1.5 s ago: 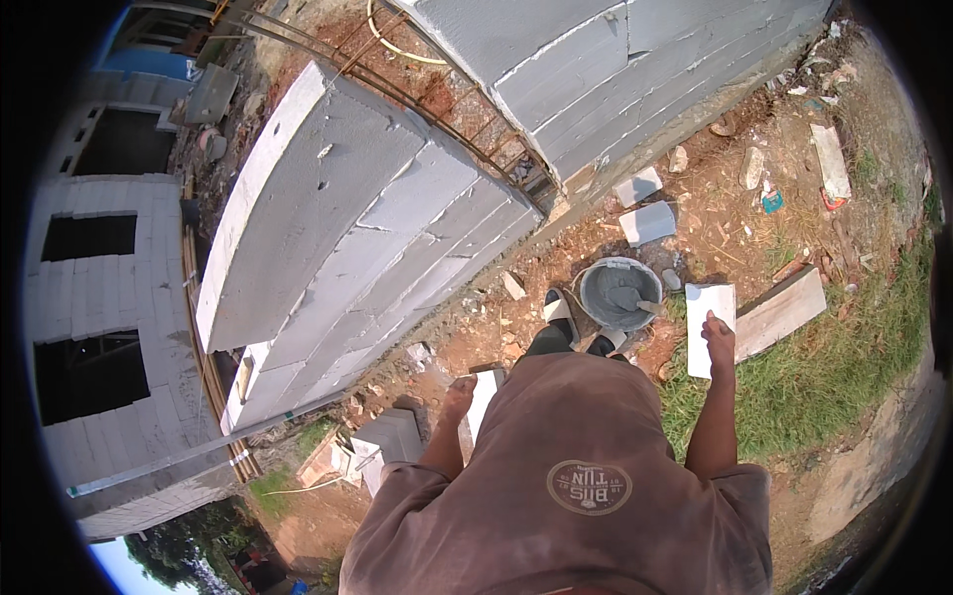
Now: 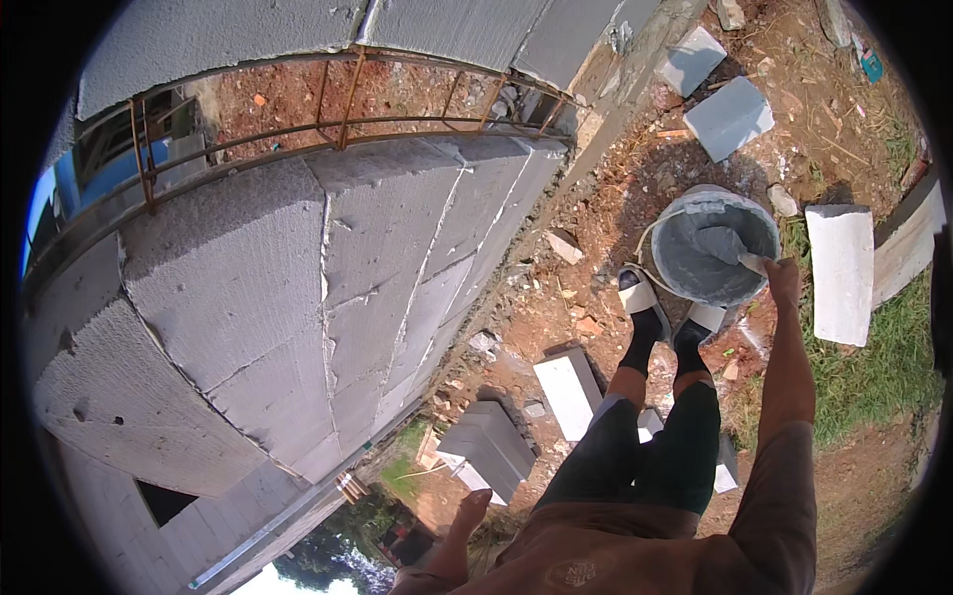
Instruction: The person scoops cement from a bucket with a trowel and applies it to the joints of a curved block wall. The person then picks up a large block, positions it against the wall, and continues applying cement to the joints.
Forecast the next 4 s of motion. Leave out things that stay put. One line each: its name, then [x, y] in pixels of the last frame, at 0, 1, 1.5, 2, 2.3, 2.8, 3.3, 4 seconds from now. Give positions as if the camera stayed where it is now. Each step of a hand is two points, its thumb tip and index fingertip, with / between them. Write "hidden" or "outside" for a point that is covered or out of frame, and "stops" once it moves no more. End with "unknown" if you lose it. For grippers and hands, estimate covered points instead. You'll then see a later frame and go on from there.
steel trowel with pale handle: [730, 248] [622, 308] [353, 246] [333, 324] [346, 380] [366, 416] [377, 427] [275, 297]
left hand: [490, 491]/[487, 489] [515, 482]/[515, 474] [500, 467]/[508, 462] [492, 491]/[497, 486] [494, 515]/[505, 512] [503, 489]/[516, 488] [463, 433]/[474, 431] [473, 452]/[483, 452]
right hand: [764, 261]/[775, 267] [667, 464]/[685, 426] [377, 360]/[394, 332] [352, 408]/[356, 398] [354, 437]/[357, 423] [388, 467]/[391, 445] [414, 482]/[420, 462] [404, 492]/[409, 410]

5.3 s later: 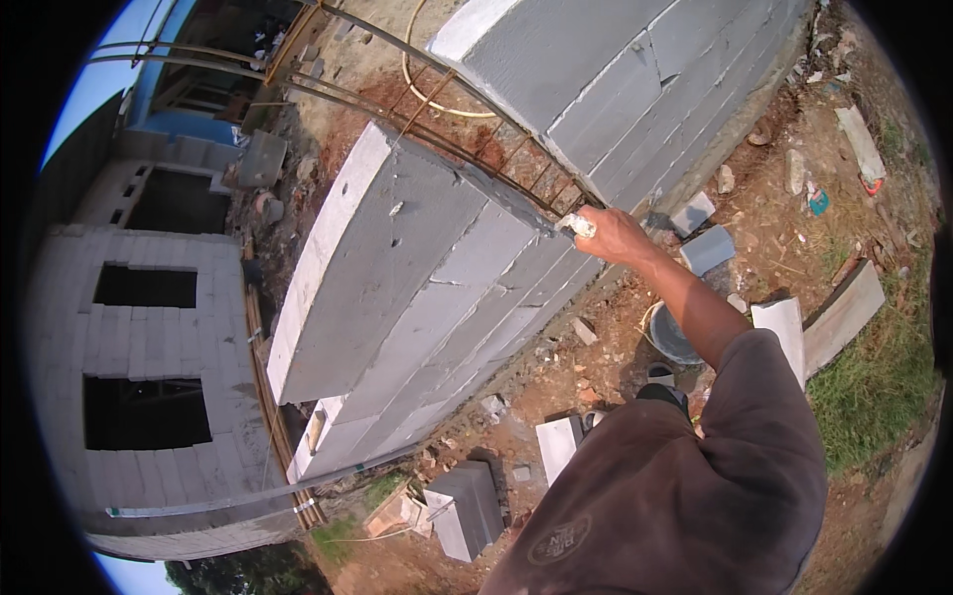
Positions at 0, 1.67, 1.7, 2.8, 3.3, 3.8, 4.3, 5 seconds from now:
steel trowel with pale handle: [518, 205] [687, 342] [688, 343] [683, 351] [737, 352] [744, 322] [740, 357] [715, 334]
left hand: [526, 503]/[528, 510] [566, 515]/[577, 513] [569, 519]/[580, 517] [559, 511]/[567, 512] [560, 496]/[570, 496] [610, 519]/[616, 524] [574, 506]/[579, 506] [595, 553]/[595, 554]
right hand: [584, 239]/[587, 217] [708, 369]/[721, 362] [707, 369]/[721, 361] [698, 385]/[715, 383] [752, 379]/[763, 379] [747, 354]/[761, 348] [745, 387]/[759, 376] [732, 349]/[738, 347]

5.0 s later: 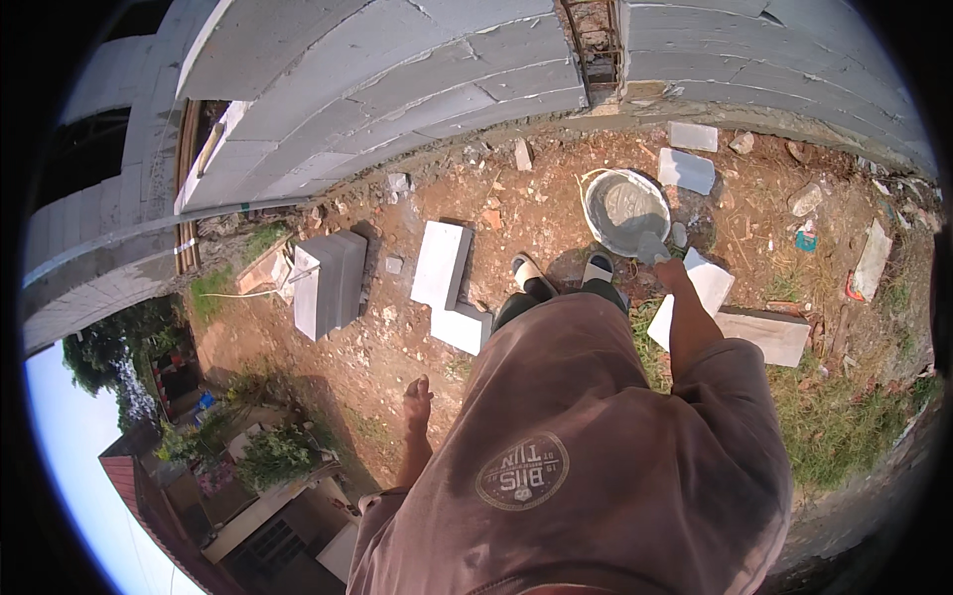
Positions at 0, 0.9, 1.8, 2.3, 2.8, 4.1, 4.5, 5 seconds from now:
steel trowel with pale handle: [645, 241] [630, 216] hidden hidden [554, 197] [477, 202] [441, 212] [422, 231]
wooden-handled hammer: [209, 147] [209, 147] [209, 147] [209, 147] [209, 147] [216, 155] [205, 162] [194, 188]
left hand: [426, 384]/[427, 385] [455, 372]/[462, 374] [397, 328]/[407, 331] [411, 354]/[422, 358] [428, 356]/[442, 361] [213, 175]/[208, 168] [208, 176]/[203, 171] [188, 215]/[184, 211]
right hand: [653, 265]/[658, 270] [660, 234]/[663, 236] [631, 234]/[641, 241] [575, 201]/[587, 206] [548, 178]/[560, 181] [476, 208]/[483, 216] [428, 228]/[433, 236] [420, 248]/[424, 258]

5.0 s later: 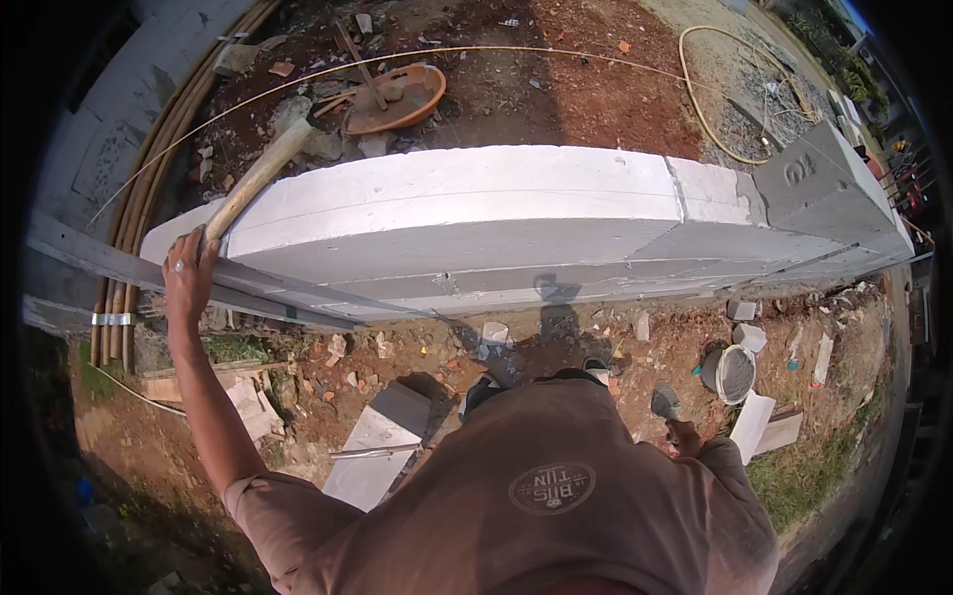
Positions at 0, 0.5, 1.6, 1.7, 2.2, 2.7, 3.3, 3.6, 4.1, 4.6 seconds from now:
steel trowel with pale handle: [664, 405] [663, 428] [675, 417] [678, 411] [688, 432] [666, 423] [684, 465] [669, 494] [663, 506] [763, 395]
cement bucket with rope handle: [731, 373] [731, 373] [731, 373] [731, 373] [731, 373] [731, 373] [731, 373] [731, 373] [740, 382] [784, 377]
left hand: [213, 239]/[202, 221] [614, 229]/[609, 170] [539, 285]/[492, 269] [529, 313]/[487, 301] [471, 459]/[455, 464] [440, 443]/[427, 454] [545, 343]/[526, 342] [652, 369]/[636, 367] [721, 363]/[705, 371] [775, 352]/[757, 345]
right hand: [666, 422]/[668, 431] [663, 446]/[662, 455] [676, 434]/[674, 441] [680, 429]/[677, 435] [674, 422]/[673, 426] [665, 424]/[664, 431] [664, 489]/[658, 493] [652, 509]/[644, 514] [665, 523]/[657, 530] [763, 424]/[764, 409]

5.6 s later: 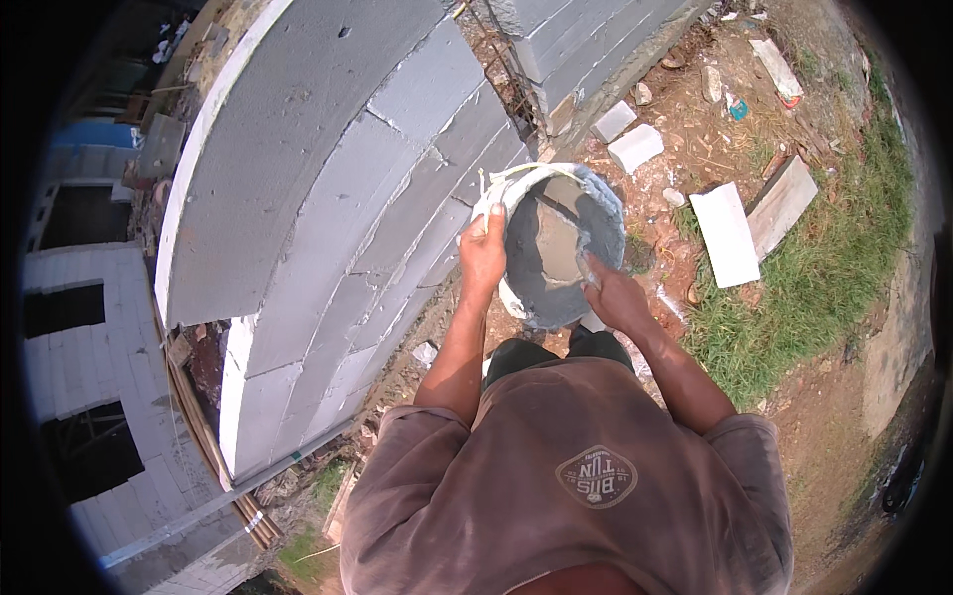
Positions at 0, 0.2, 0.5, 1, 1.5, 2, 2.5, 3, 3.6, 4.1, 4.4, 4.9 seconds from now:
steel trowel with pale handle: [563, 250] [554, 301] [584, 254] [569, 305] [578, 294] [580, 274] [570, 275] [581, 223] [564, 271] [567, 299] [591, 258] [665, 268]
cement bucket with rope handle: [551, 244] [555, 248] [561, 254] [562, 248] [549, 253] [556, 257] [563, 253] [562, 242] [558, 254] [561, 258] [546, 231] [507, 238]
left hand: [495, 209]/[501, 236] [511, 213]/[513, 240] [550, 221]/[544, 235] [526, 222]/[527, 246] [500, 218]/[508, 241] [518, 224]/[515, 254] [504, 238]/[509, 255] [510, 220]/[515, 235] [495, 233]/[503, 258] [494, 234]/[505, 256] [436, 222]/[463, 223] [412, 244]/[435, 241]
right hand: [590, 293]/[590, 263] [595, 320]/[591, 290] [595, 305]/[602, 278] [604, 343]/[598, 309] [638, 349]/[636, 314] [620, 315]/[628, 288] [611, 313]/[611, 287] [622, 266]/[622, 238] [585, 311]/[587, 286] [612, 328]/[613, 304] [650, 316]/[656, 299] [700, 334]/[705, 318]

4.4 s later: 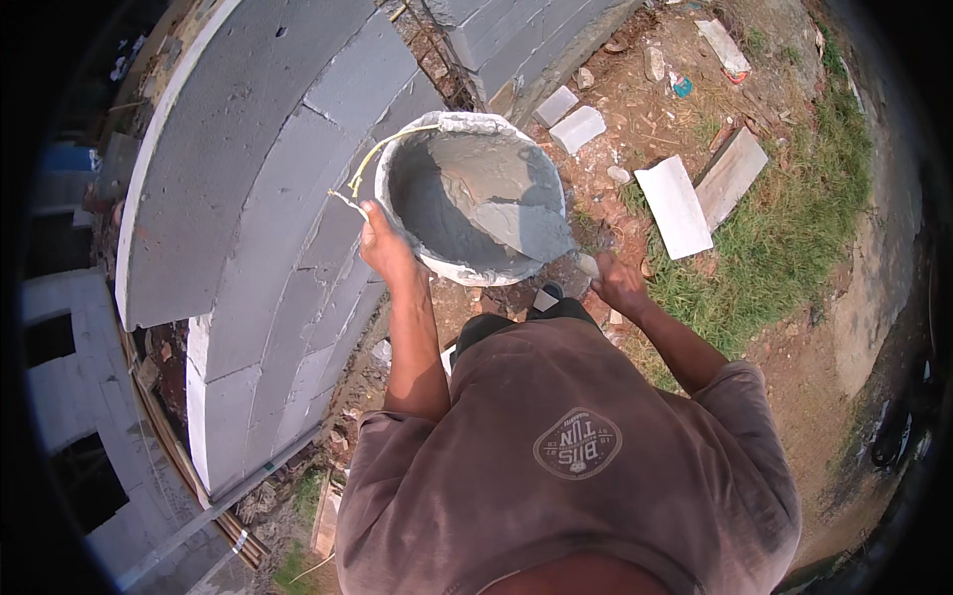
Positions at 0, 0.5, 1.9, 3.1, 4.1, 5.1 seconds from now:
steel trowel with pale handle: [530, 232] [605, 235] [484, 239] [394, 300] [334, 382] hidden
cement bucket with rope handle: [471, 196] [440, 207] [333, 443] [366, 512] [288, 455] [305, 405]
left hand: [369, 202]/[395, 202] [347, 227]/[370, 223] [315, 480]/[332, 471] [357, 542]/[373, 532] [267, 451]/[292, 459] [295, 396]/[312, 414]
right hand: [596, 285]/[600, 267] [649, 297]/[652, 282] [534, 277]/[545, 264] [444, 319]/[455, 308] [367, 394]/[371, 377] [276, 410]/[292, 383]

